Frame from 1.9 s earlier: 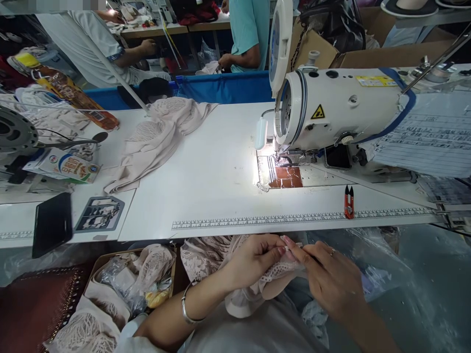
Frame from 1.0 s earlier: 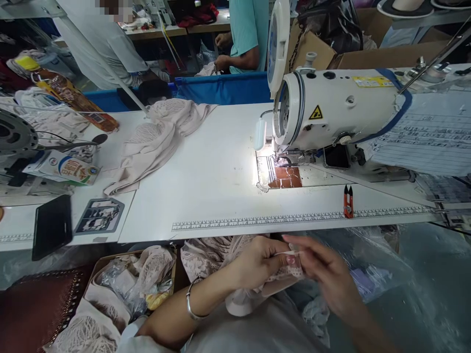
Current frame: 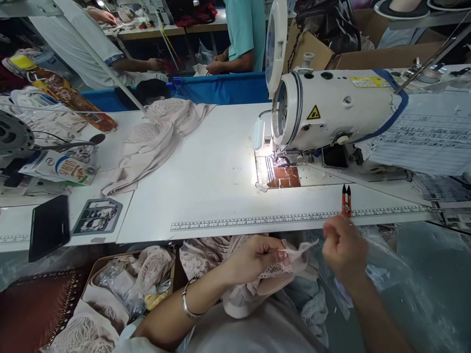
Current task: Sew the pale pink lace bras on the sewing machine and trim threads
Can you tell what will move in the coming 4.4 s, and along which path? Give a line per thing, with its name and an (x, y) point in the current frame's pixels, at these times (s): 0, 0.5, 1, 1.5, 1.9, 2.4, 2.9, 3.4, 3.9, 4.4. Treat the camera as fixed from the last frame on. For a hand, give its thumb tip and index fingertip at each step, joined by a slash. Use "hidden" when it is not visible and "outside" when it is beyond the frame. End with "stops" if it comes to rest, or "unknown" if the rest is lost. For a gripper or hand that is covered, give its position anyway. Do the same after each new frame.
pale pink lace bra: (263, 282) (274, 271) (271, 278) (265, 278) (265, 278) (266, 278) (262, 290) (272, 284) (277, 274) (275, 274)
narrow pale pink fabric strip: hidden hidden hidden hidden hidden hidden (285, 248) (302, 253) (306, 261) (293, 256)
wooden-handled awl: hidden hidden hidden (318, 247) (316, 248) (316, 249) (334, 245) (352, 241) (322, 243) hidden
left hand: (293, 253)/(287, 270) (284, 246)/(288, 253) (282, 249)/(291, 246) (294, 238)/(287, 245) (296, 238)/(293, 248) (297, 240)/(293, 250) (299, 249)/(298, 250) (289, 249)/(289, 264) (288, 248)/(288, 258) (283, 246)/(283, 261)
right hand: (322, 225)/(321, 240) (306, 242)/(305, 251) (312, 252)/(298, 232) (311, 244)/(288, 229) (311, 241)/(286, 229) (312, 244)/(287, 228) (300, 247)/(284, 225) (366, 212)/(378, 247) (303, 233)/(309, 251) (333, 221)/(333, 235)

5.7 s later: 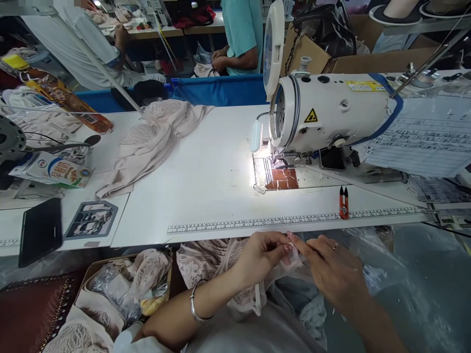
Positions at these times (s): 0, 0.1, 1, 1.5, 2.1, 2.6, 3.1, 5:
pale pink lace bra: (263, 282) (264, 282) (264, 284) (262, 290) (257, 293) (252, 278) stops
narrow pale pink fabric strip: (294, 252) (294, 252) (292, 241) (298, 247) (348, 242) (330, 253) (227, 226) hidden
wooden-handled awl: hidden hidden hidden hidden (367, 251) hidden hidden (317, 231)
left hand: (301, 244)/(295, 256) (301, 243)/(295, 256) (287, 248)/(282, 262) (288, 252)/(286, 264) (280, 266)/(280, 270) (323, 270)/(322, 245) (141, 188)/(147, 231) unknown
right hand: (311, 247)/(284, 235) (310, 248)/(284, 237) (307, 247)/(305, 247) (314, 230)/(318, 245) (408, 225)/(398, 236) (359, 233)/(352, 251) (295, 261)/(285, 249) (304, 230)/(299, 227)

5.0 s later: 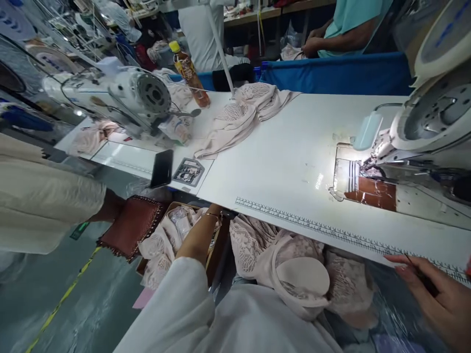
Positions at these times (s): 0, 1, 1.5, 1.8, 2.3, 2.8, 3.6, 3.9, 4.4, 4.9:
pale pink lace bra: (305, 277) (315, 269) (376, 327) (395, 337) (304, 228) (319, 224) (368, 229) (361, 226) stops
right hand: (397, 265)/(387, 258) (433, 214)/(421, 219) (423, 286)/(418, 313) (440, 273)/(430, 300) (454, 250)/(438, 236) (348, 226)/(352, 248) (390, 197)/(414, 210) (368, 184)/(375, 192) (366, 187)/(374, 195) (370, 181)/(361, 187)

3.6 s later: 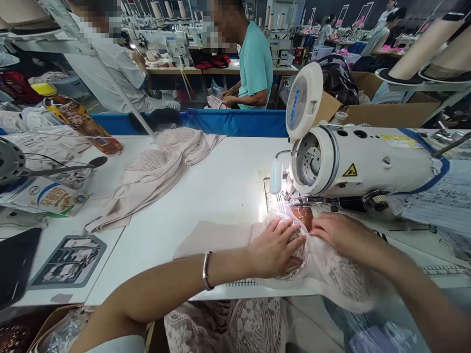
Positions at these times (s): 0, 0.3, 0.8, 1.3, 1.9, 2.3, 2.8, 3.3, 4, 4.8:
left hand: (302, 262)/(305, 235) (281, 222)/(286, 224) (285, 224)/(283, 224) (283, 208)/(281, 206) (274, 201)/(274, 199) (256, 173)/(255, 173) (292, 235)/(286, 217) (295, 236)/(292, 217) (293, 234)/(290, 216) (293, 230)/(288, 211)
right hand: (309, 225)/(325, 232) (292, 213)/(299, 220) (292, 215)/(300, 222) (292, 212)/(289, 216) (293, 211)/(291, 215) (293, 209)/(292, 215) (293, 211)/(301, 222) (296, 211)/(293, 217) (292, 219)/(285, 211) (292, 215)/(287, 208)

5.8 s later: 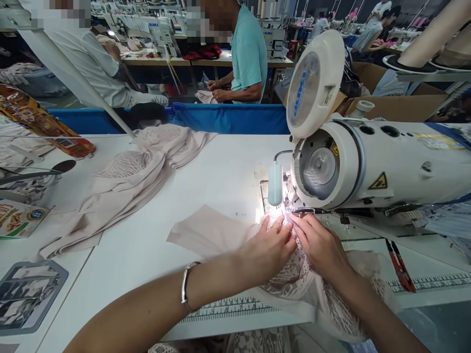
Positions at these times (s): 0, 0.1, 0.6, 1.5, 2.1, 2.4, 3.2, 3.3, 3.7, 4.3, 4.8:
pale pink lace bra: (303, 275) (303, 271) (299, 261) (298, 251) (297, 248) (296, 248) (298, 248) (297, 246) (297, 243) (295, 238) (293, 232)
left hand: (288, 249)/(292, 237) (284, 243)/(289, 235) (287, 238)/(276, 234) unknown
right hand: (298, 227)/(289, 216) (298, 225)/(289, 215) (297, 221)/(289, 220) (306, 229)/(291, 218) (306, 224)/(288, 217) (308, 225)/(290, 218) (316, 236)/(321, 243) (320, 235)/(311, 233) (311, 231)/(289, 216) (317, 229)/(300, 223) (315, 228)/(291, 218)

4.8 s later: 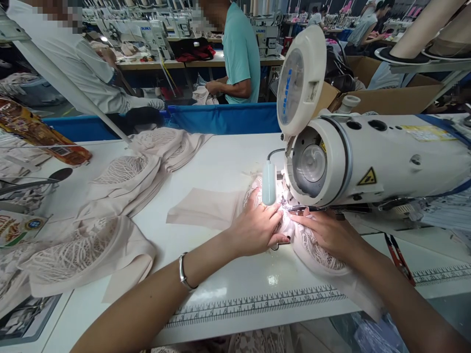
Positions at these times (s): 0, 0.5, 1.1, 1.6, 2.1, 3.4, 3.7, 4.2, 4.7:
pale pink lace bra: (291, 230) (289, 224) (287, 221) (289, 220) (292, 228) (286, 228) (279, 230) (280, 227) (273, 221)
left hand: (291, 239)/(279, 217) (275, 225)/(277, 228) (267, 212)/(274, 216) (274, 215)/(273, 219) (281, 237)/(286, 217) (270, 223)/(284, 214) (269, 214)/(278, 212) (288, 237)/(283, 238) (284, 225)/(281, 228)
right hand: (312, 225)/(289, 216) (319, 224)/(292, 214) (318, 224)/(292, 216) (298, 219)/(305, 221) (302, 214)/(302, 213) (309, 222)/(288, 213) (307, 221)/(289, 215) (304, 221)/(291, 217) (310, 223)/(288, 223)

